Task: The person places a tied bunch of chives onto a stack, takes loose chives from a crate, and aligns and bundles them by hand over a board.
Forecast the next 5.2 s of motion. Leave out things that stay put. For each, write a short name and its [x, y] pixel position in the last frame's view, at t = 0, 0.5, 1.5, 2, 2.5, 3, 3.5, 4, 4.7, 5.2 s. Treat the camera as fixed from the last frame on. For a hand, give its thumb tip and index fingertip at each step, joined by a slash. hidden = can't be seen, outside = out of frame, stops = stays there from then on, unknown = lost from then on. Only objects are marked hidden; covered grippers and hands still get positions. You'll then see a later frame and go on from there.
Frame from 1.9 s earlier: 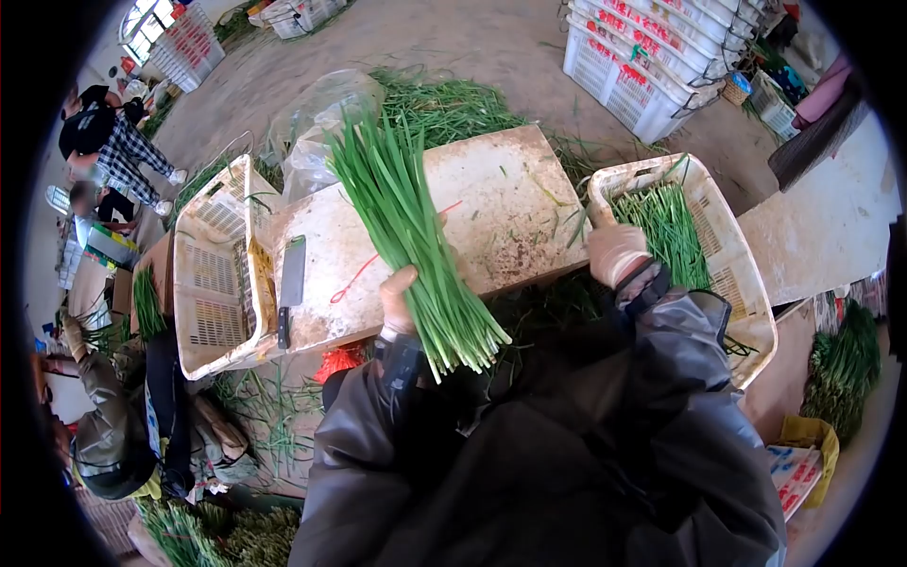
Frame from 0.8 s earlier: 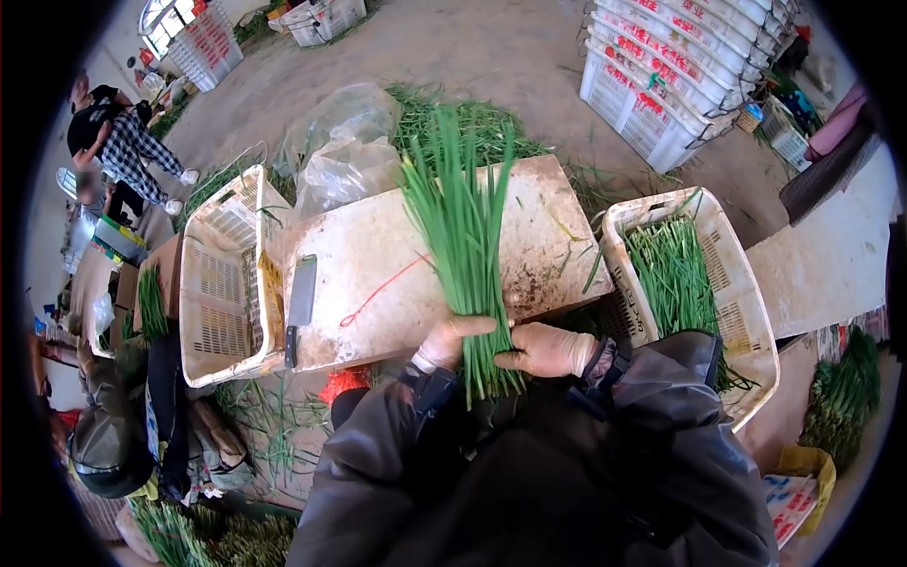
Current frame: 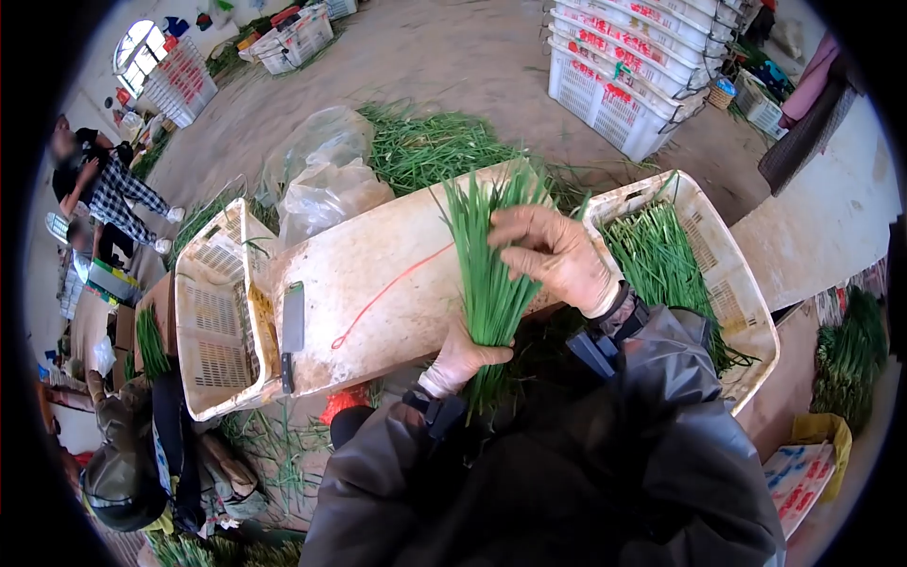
bunch of green chives: [493, 288] [511, 287] [506, 294] [495, 288] [500, 288] [486, 284] [458, 291] [472, 295] [482, 293] [509, 300]
left hand: [512, 355]/[508, 323] [518, 362]/[518, 332] [506, 366]/[508, 336] [503, 363]/[500, 336] [506, 360]/[502, 327] [494, 355]/[493, 329] [478, 358]/[478, 329] [474, 358]/[501, 326] [499, 365]/[503, 323] [503, 386]/[516, 342]
right hand: [505, 260]/[500, 222] [508, 251]/[519, 224] [571, 231]/[567, 224] [524, 245]/[525, 238] [502, 262]/[507, 264] [530, 258]/[530, 250] [537, 312]/[545, 287] [487, 291]/[480, 264] [485, 273]/[481, 241] [509, 229]/[507, 185]

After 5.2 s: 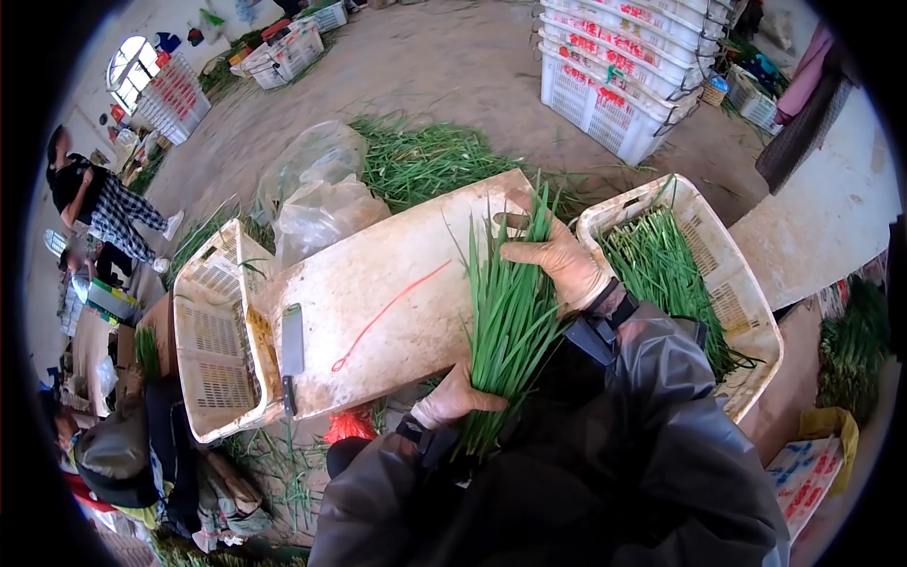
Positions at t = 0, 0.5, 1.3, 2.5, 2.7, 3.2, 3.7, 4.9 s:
bunch of green chives: [507, 323] [514, 321] [421, 316] [408, 320] [402, 315] [349, 290] [361, 299] [366, 305]
red tying string: [387, 308] [387, 308] [387, 308] [387, 308] [387, 308] [387, 308] hidden [420, 294]
left hand: [504, 408]/[516, 364] [508, 411]/[517, 372] [447, 366]/[448, 337] [432, 348]/[430, 321] [423, 340]/[421, 317] [361, 309]/[348, 295] [353, 327]/[330, 313] [337, 347]/[325, 336]
right hand: [504, 252]/[501, 205] [524, 231]/[519, 230] [551, 227]/[548, 238] [436, 381]/[425, 357] [429, 375]/[421, 355] [388, 332]/[384, 302] [409, 294]/[413, 285] [433, 289]/[441, 275]

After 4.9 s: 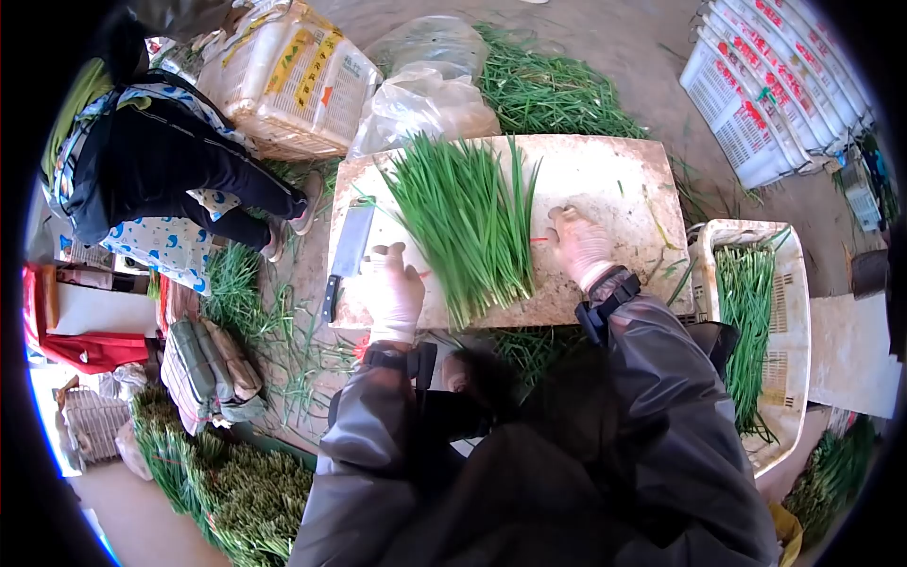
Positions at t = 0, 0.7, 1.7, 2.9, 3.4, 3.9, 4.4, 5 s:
bunch of green chives: [465, 227] [489, 223] [489, 221] [481, 243] stops
red tying string: [536, 240] [549, 257] stops
left hand: [412, 265]/[402, 248] [469, 284]/[453, 249] [486, 279]/[475, 270] [576, 375]/[570, 370] [593, 437]/[582, 430] [592, 427]/[579, 418] stops
right hand: [546, 236]/[558, 223] [512, 282]/[525, 254] [516, 284]/[514, 257] [713, 428]/[721, 419] [701, 432]/[714, 414] [716, 439]/[716, 433] [716, 440]/[712, 439] [707, 433]/[714, 423]

